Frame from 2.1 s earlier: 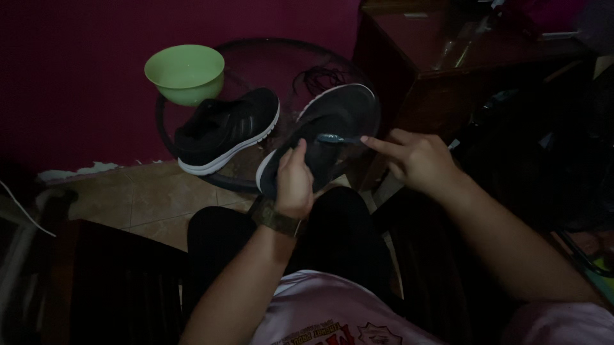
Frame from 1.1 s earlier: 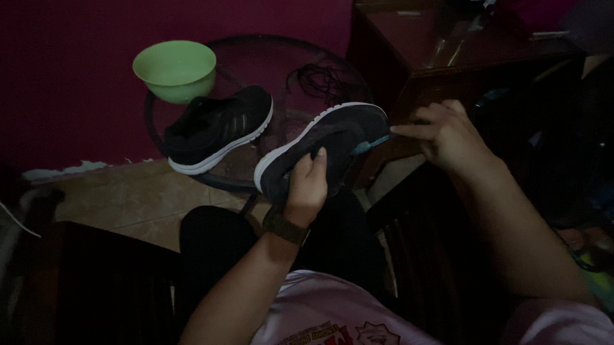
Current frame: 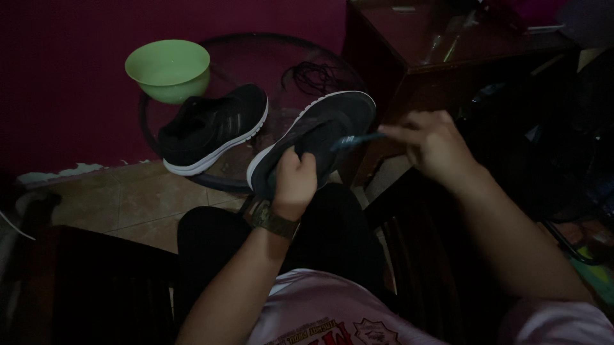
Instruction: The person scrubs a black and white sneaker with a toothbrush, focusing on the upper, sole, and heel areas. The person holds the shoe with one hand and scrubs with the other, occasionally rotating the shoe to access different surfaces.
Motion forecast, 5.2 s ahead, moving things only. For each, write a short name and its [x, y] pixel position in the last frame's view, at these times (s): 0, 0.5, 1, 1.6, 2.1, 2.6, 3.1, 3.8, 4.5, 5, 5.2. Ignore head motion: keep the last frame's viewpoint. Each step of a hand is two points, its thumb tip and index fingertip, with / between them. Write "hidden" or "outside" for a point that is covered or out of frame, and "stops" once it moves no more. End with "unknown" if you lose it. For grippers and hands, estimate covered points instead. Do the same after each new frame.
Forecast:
black sneaker with white sole: [315, 140] [313, 139] [315, 136] [318, 146] [320, 158] [315, 152] [312, 142] [313, 139] [312, 138] [313, 132] [311, 137]
blue toothbrush: [363, 139] [358, 124] [348, 124] [375, 145] [359, 173] [364, 151] [380, 115] [334, 146] [370, 116] [357, 125] [354, 129]
left hand: [309, 152]/[313, 152] [314, 158]/[314, 148] [309, 150]/[301, 135] [331, 165]/[328, 145] [328, 167]/[328, 170] [323, 153]/[324, 163] [306, 140]/[317, 146] [291, 132]/[305, 129] [311, 144]/[309, 134] [270, 126]/[277, 135] [281, 141]/[295, 145]
right hand: [416, 139]/[388, 129] [402, 143]/[376, 123] [388, 150]/[358, 125] [412, 152]/[394, 140] [396, 162]/[372, 159] [395, 146]/[376, 136] [428, 118]/[401, 101] [389, 158]/[360, 135] [410, 137]/[388, 116] [387, 145]/[369, 126] [392, 143]/[375, 124]

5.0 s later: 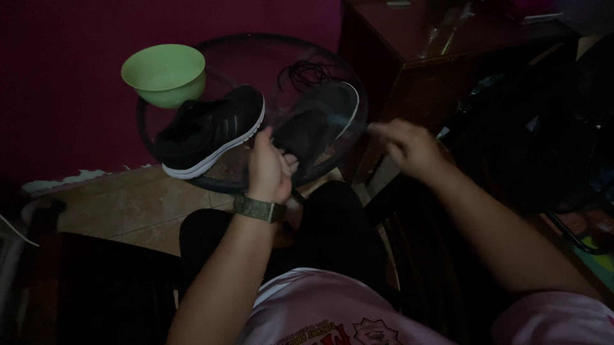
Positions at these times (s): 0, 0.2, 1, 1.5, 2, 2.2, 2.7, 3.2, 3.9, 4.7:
black sneaker with white sole: [309, 132] [307, 137] [286, 153] [292, 151] [293, 155] [299, 161] [299, 142] [294, 155] [281, 151] [291, 153]
blue toothbrush: [353, 125] [349, 129] [356, 123] [288, 190] [357, 111] [346, 113] [365, 107] [343, 146] [312, 172] [316, 162]
left hand: [266, 128]/[274, 136] [278, 142]/[292, 146] [316, 168]/[313, 182] [331, 177]/[323, 180] [321, 175]/[317, 175] [320, 190]/[319, 183] [286, 177]/[291, 172] [286, 197]/[242, 152] [284, 188]/[238, 167] [288, 194]/[248, 172]
right hand: [383, 144]/[365, 126] [389, 142]/[371, 123] [381, 145]/[365, 127] [336, 189]/[309, 178] [367, 137]/[364, 116] [350, 146]/[349, 111] [354, 135]/[353, 119] [350, 145]/[344, 124] [343, 184]/[328, 175] [348, 172]/[335, 161]

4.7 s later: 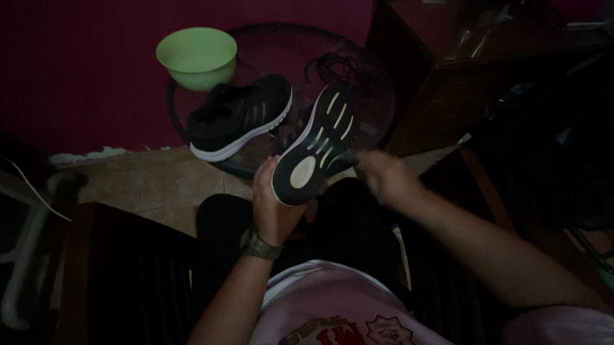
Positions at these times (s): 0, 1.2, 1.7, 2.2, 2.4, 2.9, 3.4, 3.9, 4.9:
blue toothbrush: [338, 154] [335, 139] [306, 179] [310, 187] [334, 153] [316, 176] [321, 165] [330, 152] [364, 132]
left hand: [310, 184]/[274, 158] [318, 186]/[283, 151] [318, 183]/[282, 148] [316, 183]/[279, 147] [316, 188]/[278, 148] [310, 183]/[271, 149] [312, 183]/[268, 148] [313, 182]/[269, 147] [310, 185]/[266, 152]
right hand: [370, 168]/[358, 155] [364, 164]/[345, 145] [355, 183]/[333, 167] [355, 195]/[335, 179] [369, 173]/[349, 155] [362, 188]/[338, 171] [360, 186]/[338, 163] [364, 178]/[345, 155] [385, 150]/[373, 144]

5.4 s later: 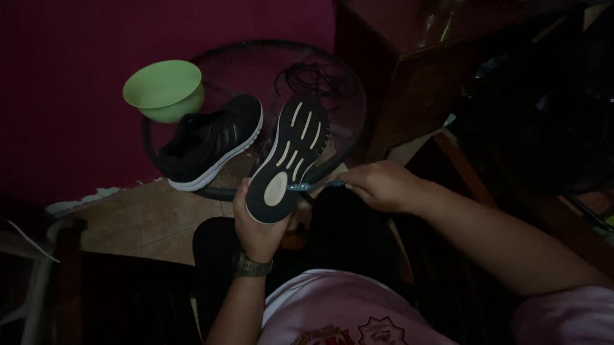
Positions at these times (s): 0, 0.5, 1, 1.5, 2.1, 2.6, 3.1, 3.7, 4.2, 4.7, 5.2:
black sneaker with white sole: [291, 156] [292, 158] [294, 162] [291, 161] [293, 158] [292, 159] [292, 159] [296, 163] [290, 160] [277, 158] [276, 163]
blue toothbrush: [319, 185] [319, 145] [336, 114] [343, 118] [347, 117] [344, 150] [338, 123] [343, 103] [354, 102] [314, 132] [304, 140]
left hand: [291, 204]/[243, 183] [291, 204]/[247, 185] [294, 207]/[247, 191] [288, 208]/[253, 188] [290, 206]/[248, 188] [292, 207]/[246, 184] [291, 207]/[246, 187] [291, 208]/[250, 189] [287, 205]/[245, 184] [265, 185]/[233, 165] [253, 185]/[236, 179]
right hand: [359, 176]/[346, 168] [343, 167]/[334, 158] [362, 136]/[351, 122] [368, 132]/[356, 120] [375, 137]/[363, 125] [377, 150]/[362, 140] [365, 134]/[353, 124] [365, 120]/[355, 112] [378, 116]/[369, 108] [343, 151]/[328, 140] [330, 159]/[321, 147]

